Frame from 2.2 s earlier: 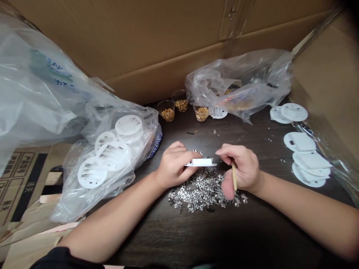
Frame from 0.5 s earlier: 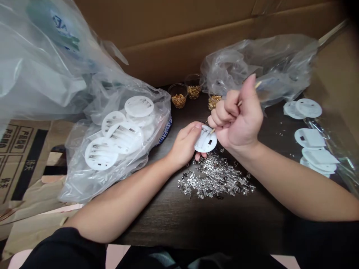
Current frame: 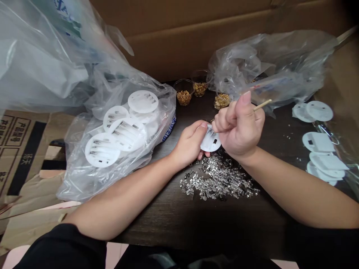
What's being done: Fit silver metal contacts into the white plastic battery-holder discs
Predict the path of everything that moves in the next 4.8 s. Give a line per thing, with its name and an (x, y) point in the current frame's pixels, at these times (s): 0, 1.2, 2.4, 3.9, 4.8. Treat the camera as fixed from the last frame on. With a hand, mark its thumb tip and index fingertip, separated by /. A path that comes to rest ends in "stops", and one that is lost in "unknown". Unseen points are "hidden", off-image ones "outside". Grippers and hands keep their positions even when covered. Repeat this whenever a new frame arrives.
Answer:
white plastic battery-holder disc: (210, 139) (211, 140) (223, 145) (228, 165) (207, 130)
thin wooden stick: (247, 113) (244, 118) hidden (233, 159) (237, 142)
left hand: (210, 123)/(214, 132) (210, 123)/(211, 136) (231, 155)/(228, 134) (230, 170)/(224, 164) (217, 123)/(212, 127)
right hand: (239, 95)/(230, 124) (248, 97)/(236, 124) unknown

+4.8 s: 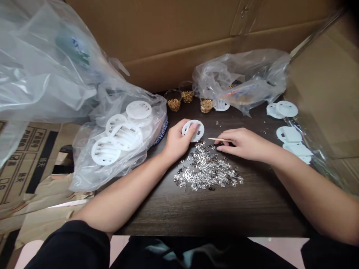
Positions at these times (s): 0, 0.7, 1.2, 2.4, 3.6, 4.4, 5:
white plastic battery-holder disc: (193, 131) (187, 128) (187, 129) (192, 139) (201, 137) stops
thin wooden stick: (220, 140) (186, 159) (210, 149) (220, 118) (217, 136) (212, 140) (215, 138)
small silver metal contact: hidden hidden (198, 144) (204, 124) (201, 129) stops
left hand: (199, 124)/(197, 128) (189, 118)/(189, 124) (191, 121)/(191, 124) (185, 122)/(196, 133) (201, 133)/(205, 127) (207, 137)/(205, 126) (207, 137)/(205, 129)
right hand: (218, 147)/(216, 146) (190, 159)/(193, 161) (202, 146)/(199, 146) (207, 120)/(203, 120) (205, 132)/(203, 128) (206, 134)/(201, 127) (206, 133)/(203, 130)

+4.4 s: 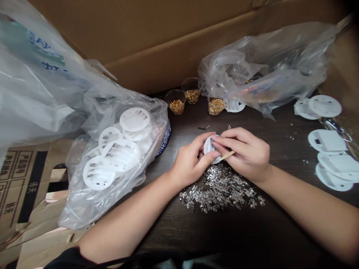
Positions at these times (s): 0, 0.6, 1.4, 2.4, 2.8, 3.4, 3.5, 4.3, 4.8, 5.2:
white plastic battery-holder disc: (213, 149) (213, 151) (212, 156) (211, 154) (211, 156) (209, 151) (210, 150) (222, 161) stops
thin wooden stick: (227, 155) (231, 153) (267, 123) (233, 121) (229, 126) (234, 127) (237, 143) (240, 152) (221, 152) (222, 154)
left hand: (219, 152)/(216, 135) (220, 152)/(216, 138) (206, 138)/(213, 145) (205, 139)/(208, 147) (206, 140)/(206, 151) (200, 137)/(208, 139) (203, 140)/(209, 137) (226, 163)/(219, 163) (224, 162)/(221, 158) (224, 163)/(222, 161)
right hand: (218, 146)/(212, 140) (218, 145)/(215, 143) (255, 121)/(236, 142) (216, 105)/(224, 140) (210, 116)/(222, 147) (223, 119)/(229, 137) (221, 138)/(231, 150) (238, 154)/(228, 139) (225, 162)/(216, 139) (226, 165)/(215, 142)

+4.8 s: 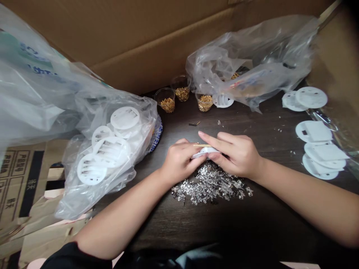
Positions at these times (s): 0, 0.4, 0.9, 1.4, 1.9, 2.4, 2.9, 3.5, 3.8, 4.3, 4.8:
white plastic battery-holder disc: (206, 152) (206, 154) (206, 156) (207, 160) (209, 166) (209, 168) (208, 163) (209, 145) (206, 144) (207, 145) (192, 133)
thin wooden stick: (206, 146) (206, 148) (205, 152) (205, 155) (207, 162) (207, 163) (206, 158) (227, 144) (228, 147) (230, 147) (223, 143)
left hand: (209, 155)/(208, 152) (209, 157)/(208, 155) (207, 159)/(206, 157) (206, 161)/(204, 158) (203, 160)/(202, 163) (202, 159)/(204, 162) (205, 159)/(204, 158) (203, 152)/(204, 144) (200, 146)/(203, 138) (200, 150)/(205, 143) (186, 129)/(185, 126)
right hand: (209, 155)/(201, 134) (210, 158)/(200, 137) (209, 162)/(198, 140) (208, 162)/(197, 138) (208, 169)/(196, 144) (209, 172)/(195, 143) (207, 167)/(195, 139) (212, 149)/(210, 144) (212, 151)/(211, 142) (213, 149)/(209, 144) (209, 148)/(207, 143)

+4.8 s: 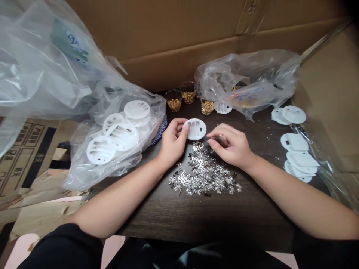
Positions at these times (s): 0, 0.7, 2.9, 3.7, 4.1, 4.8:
white plastic battery-holder disc: (195, 129) (195, 133) (132, 131) (129, 134) stops
white plastic battery-holder disc: (294, 114) (294, 114) (294, 114) (294, 114) (283, 115) (202, 135)
thin wooden stick: (220, 140) (204, 165) (136, 112) (294, 107) (293, 116) (211, 156)
right hand: (208, 144)/(207, 139) (200, 162)/(199, 159) (140, 120)/(138, 118) (288, 109)/(292, 114) (290, 119)/(292, 119) (217, 140)/(205, 139)

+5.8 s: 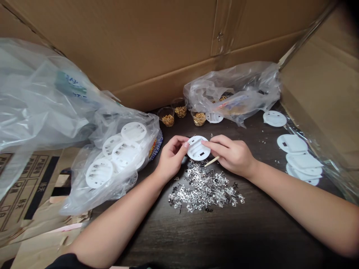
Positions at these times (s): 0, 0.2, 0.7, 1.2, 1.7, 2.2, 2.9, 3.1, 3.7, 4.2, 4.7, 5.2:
white plastic battery-holder disc: (198, 148) (197, 150) (200, 145) (195, 149) (189, 142) (193, 147) (196, 151) (197, 154) (200, 158) (202, 161) stops
thin wooden stick: (213, 161) (213, 166) (216, 160) (219, 147) (221, 133) (222, 135) (228, 138) (233, 141) (235, 140) (225, 153) (225, 157) (218, 163)
small silver metal contact: hidden hidden hidden hidden hidden (214, 134) (213, 133) (214, 135) (214, 135) (204, 153) stops
left hand: (191, 143)/(191, 143) (189, 143)/(191, 145) (203, 162)/(195, 142) (205, 168)/(198, 138) (201, 157)/(187, 131) (204, 162)/(192, 135) (207, 169)/(194, 140) (208, 174)/(197, 142) (211, 180)/(196, 135) (213, 187)/(202, 137) stops
right hand: (212, 150)/(201, 144) (210, 154)/(203, 150) (214, 149)/(205, 144) (216, 146)/(201, 139) (216, 135)/(214, 129) (215, 136)/(213, 136) (217, 135)/(211, 133) (219, 134)/(214, 134) (217, 137)/(217, 131) (206, 156)/(204, 152) (205, 157)/(205, 155) (206, 158)/(202, 154)

